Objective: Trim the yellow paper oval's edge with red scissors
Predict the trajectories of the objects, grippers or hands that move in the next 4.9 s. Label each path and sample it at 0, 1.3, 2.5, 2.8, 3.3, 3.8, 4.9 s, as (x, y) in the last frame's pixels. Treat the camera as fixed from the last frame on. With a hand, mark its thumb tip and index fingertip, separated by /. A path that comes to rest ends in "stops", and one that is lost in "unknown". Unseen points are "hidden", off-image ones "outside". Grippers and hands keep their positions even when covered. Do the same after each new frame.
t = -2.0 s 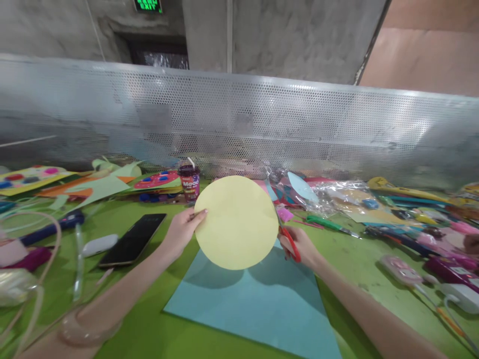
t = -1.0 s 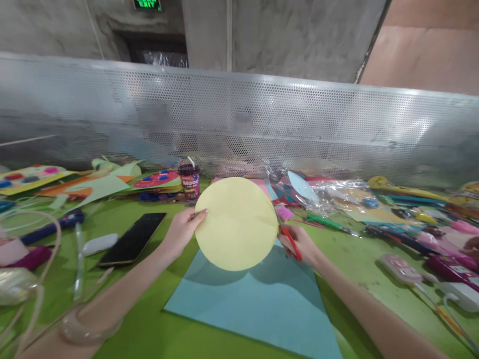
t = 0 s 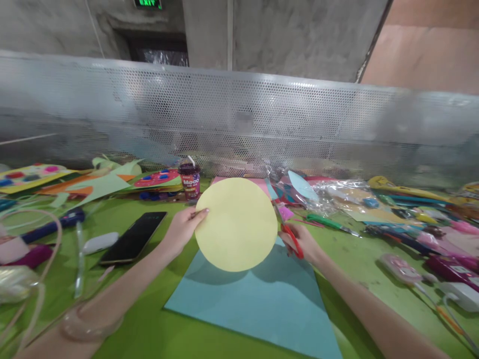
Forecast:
yellow paper oval: (237, 224) (237, 227) (237, 227) (237, 228) (237, 229) (238, 231) (238, 235)

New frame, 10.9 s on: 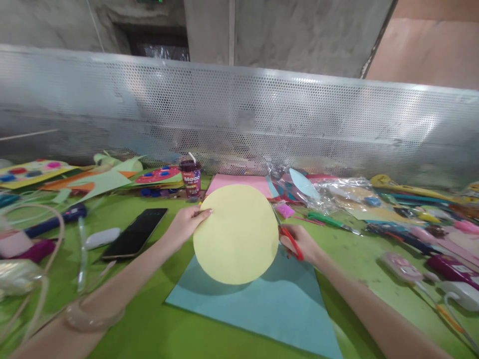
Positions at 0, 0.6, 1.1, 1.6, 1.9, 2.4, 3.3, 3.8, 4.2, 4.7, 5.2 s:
yellow paper oval: (236, 234) (236, 234) (236, 235) (236, 237) (237, 237) (237, 225) (234, 224) (235, 237) (237, 241) stops
red-handled scissors: (288, 236) (287, 236) (289, 234) (289, 236) (289, 236) (288, 231) (292, 225) (287, 230) (289, 236) stops
left hand: (213, 211)/(215, 214) (213, 210)/(214, 213) (213, 211)/(215, 214) (214, 213)/(215, 216) (214, 212)/(215, 216) (211, 209)/(211, 213) (208, 205)/(209, 202) stops
right hand: (280, 238)/(279, 242) (281, 237)/(283, 243) (282, 235)/(284, 240) (280, 238)/(279, 242) (280, 237)/(279, 242) (280, 231)/(285, 237) (286, 221)/(285, 219) (277, 229)/(280, 229) (277, 237)/(279, 239) stops

